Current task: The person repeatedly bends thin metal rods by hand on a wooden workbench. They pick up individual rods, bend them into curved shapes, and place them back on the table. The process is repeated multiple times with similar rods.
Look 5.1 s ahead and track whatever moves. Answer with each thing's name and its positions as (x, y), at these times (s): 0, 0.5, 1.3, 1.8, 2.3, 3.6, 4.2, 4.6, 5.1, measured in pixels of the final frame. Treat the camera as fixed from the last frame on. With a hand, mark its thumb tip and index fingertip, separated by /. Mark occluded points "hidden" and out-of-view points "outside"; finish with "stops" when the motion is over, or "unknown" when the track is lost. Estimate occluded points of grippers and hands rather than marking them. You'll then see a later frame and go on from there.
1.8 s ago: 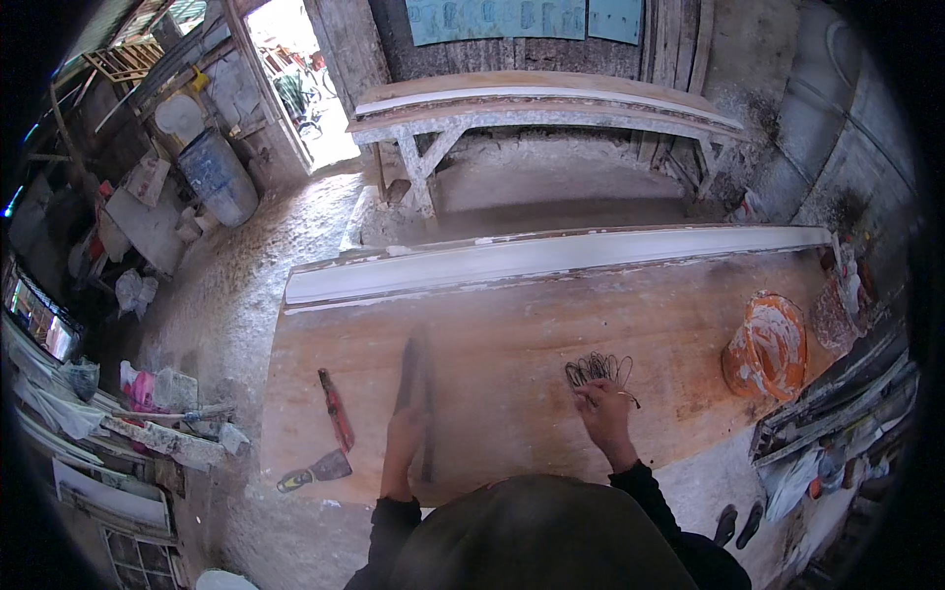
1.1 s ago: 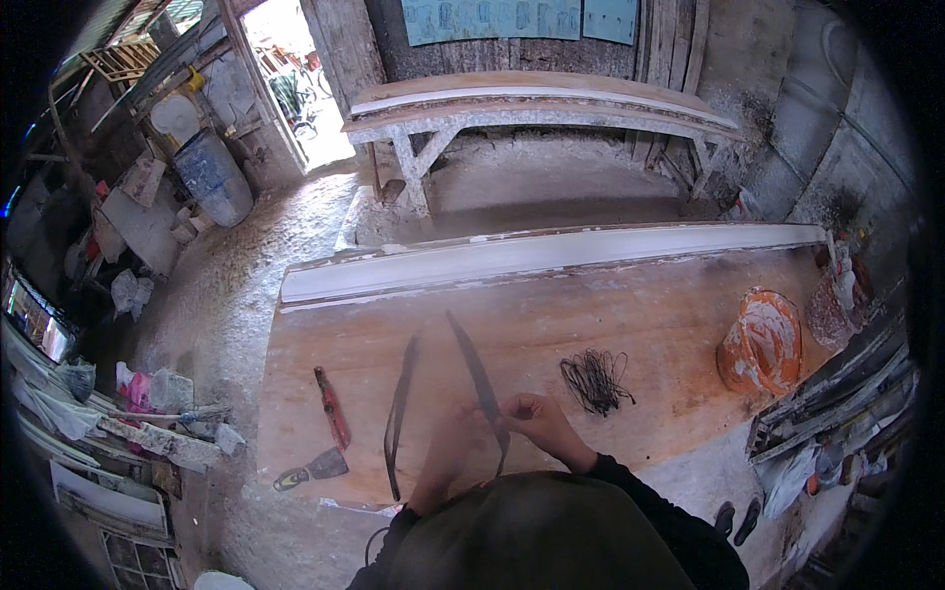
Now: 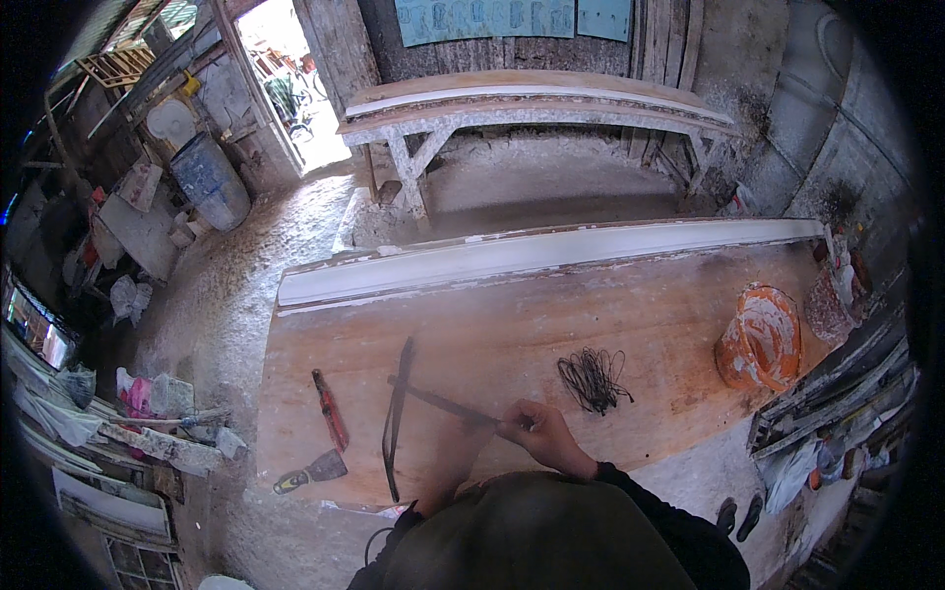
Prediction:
thin black strip: (489, 422) (494, 421) (501, 420) (502, 420) (501, 421) (311, 421) (493, 421) (498, 418) (411, 438)
left hand: (490, 428)/(486, 420) (494, 430)/(493, 418) (492, 421)/(490, 419) (494, 428)/(486, 425) (501, 428)/(500, 424) (322, 422)/(319, 416) (494, 436)/(490, 426) (495, 432)/(494, 427) (433, 427)/(436, 419)
right hand: (502, 428)/(507, 426) (507, 424)/(511, 422) (507, 425)/(506, 421) (511, 426)/(508, 425) (511, 427)/(512, 422) (544, 404)/(549, 398) (506, 428)/(501, 424) (504, 428)/(508, 424) (519, 416)/(526, 410)

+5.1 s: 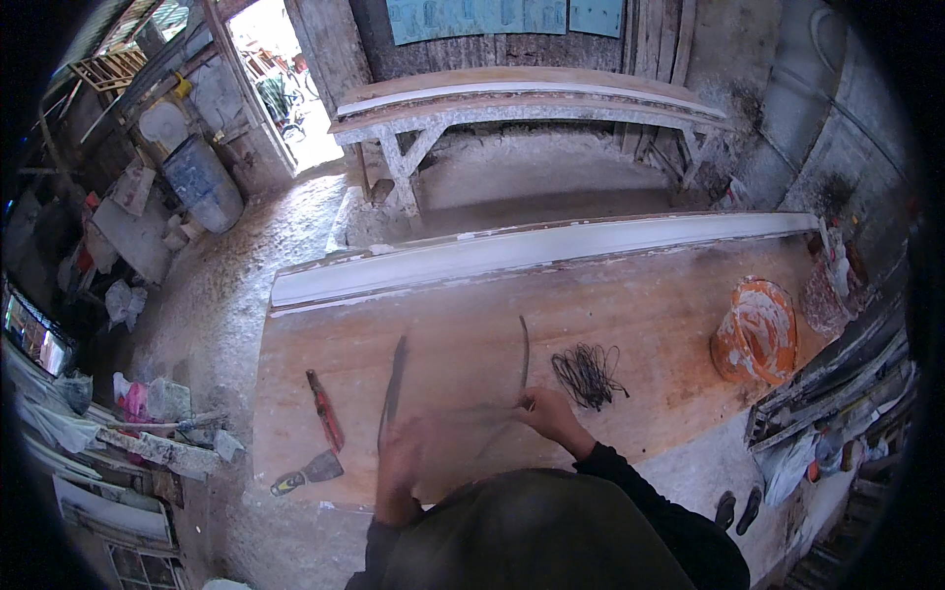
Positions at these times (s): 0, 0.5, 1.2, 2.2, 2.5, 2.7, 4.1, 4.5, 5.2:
thin black strip: (405, 437) (327, 418) (483, 412) (324, 435) (310, 423) (403, 429) (489, 396) (491, 408) (483, 405)
thin black strip: hidden hidden hidden (528, 400) (526, 388) (509, 390) stops
left hand: (426, 425)/(430, 417) (328, 415)/(326, 419) (482, 422)/(476, 422) (316, 425)/(322, 420) (319, 422)/(313, 418) (419, 425)/(419, 422) (428, 423)/(429, 416) (481, 420)/(485, 415) (481, 420)/(483, 415)
right hand: (513, 413)/(520, 407) (527, 392)/(533, 387) (492, 422)/(490, 419) (529, 403)/(533, 401) (528, 393)/(533, 385) (531, 374)/(522, 374) (600, 365)/(583, 359) (509, 415)/(511, 412) (492, 423)/(492, 420)

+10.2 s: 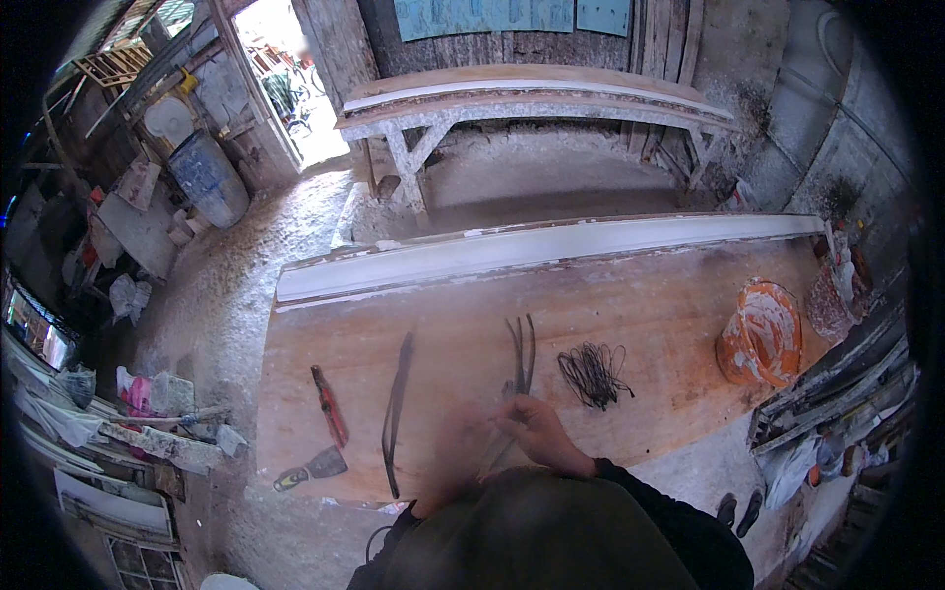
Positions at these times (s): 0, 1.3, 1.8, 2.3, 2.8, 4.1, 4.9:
thin black strip: (493, 419) (489, 418) (486, 408) (505, 407) (503, 411) (490, 427) (472, 417)
left hand: (487, 426)/(474, 407) (492, 433)/(488, 426) (473, 411)/(471, 410) (503, 430)/(503, 419) (482, 428)/(480, 424) (475, 415)/(472, 415) (455, 420)/(452, 418)
right hand: (499, 422)/(498, 418) (499, 428)/(495, 422) (496, 427)/(490, 418) (520, 408)/(507, 397) (538, 402)/(523, 396) (519, 445)/(513, 444) (514, 422)/(510, 421)

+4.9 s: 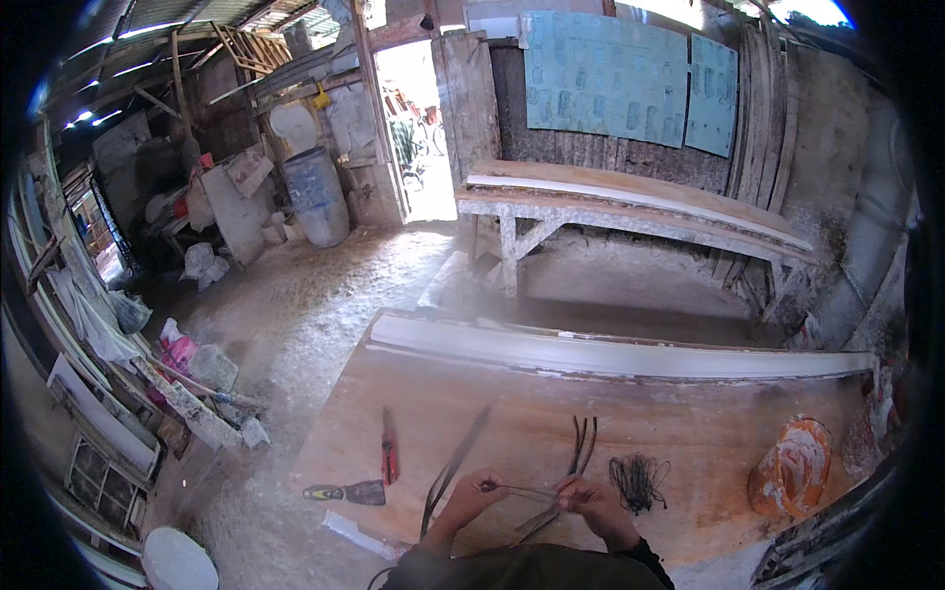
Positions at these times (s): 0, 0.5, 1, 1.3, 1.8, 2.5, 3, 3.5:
thin black strip: (526, 491) (538, 497) (530, 495) (534, 499) (550, 496) (569, 506) (529, 508) (573, 511)
left hand: (509, 491)/(506, 488) (530, 504)/(529, 504) (512, 492)/(508, 488) (519, 490)/(514, 489) (530, 517)/(528, 516) (552, 531)/(554, 525) (515, 489)/(512, 487) (559, 539)/(560, 537)
right hand: (563, 504)/(559, 502) (561, 499)/(563, 495) (565, 509)/(560, 507) (554, 524)/(546, 516) (569, 492)/(571, 485) (568, 490)/(573, 485) (547, 530)/(543, 527) (576, 485)/(578, 481)

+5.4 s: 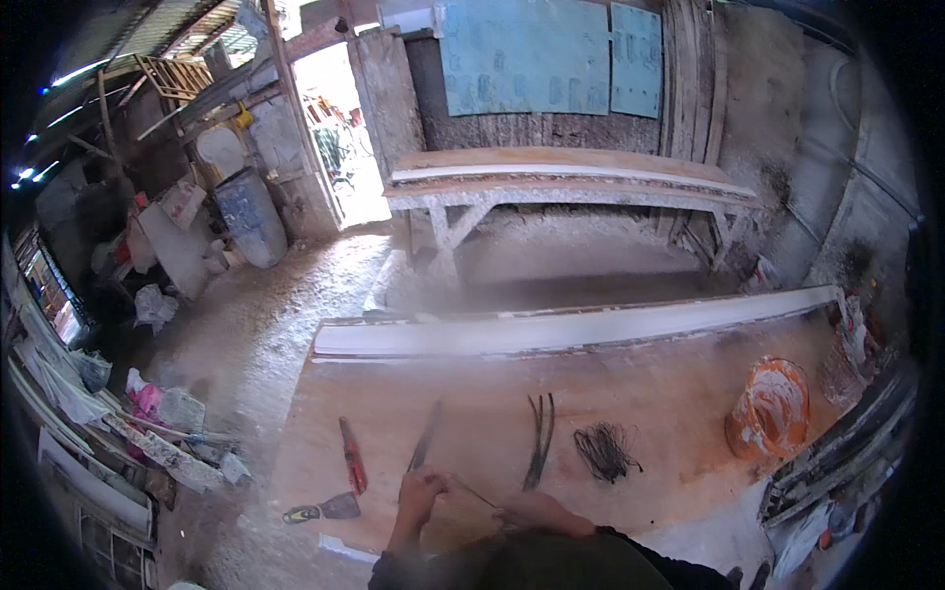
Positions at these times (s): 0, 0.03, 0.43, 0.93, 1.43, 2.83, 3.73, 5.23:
thin black strip: (475, 494) (475, 492) (569, 463) (574, 457) (599, 449) stops
thin black strip: (532, 463) (532, 463) (532, 463) (532, 463) (526, 472) (508, 447) (496, 461) (507, 469)
left hand: (449, 479)/(452, 477) (449, 475)/(452, 473) (505, 475)/(501, 470) (528, 493)/(519, 487) (501, 484)/(502, 477) (503, 467)/(506, 466) (497, 472)/(503, 475) (505, 481)/(501, 480)
right hand: (498, 519)/(503, 516) (498, 518)/(502, 515) (572, 476)/(572, 472) (555, 483)/(553, 465) (522, 480)/(519, 472) (518, 467)/(517, 467) (509, 491)/(507, 480) (519, 484)/(518, 479)

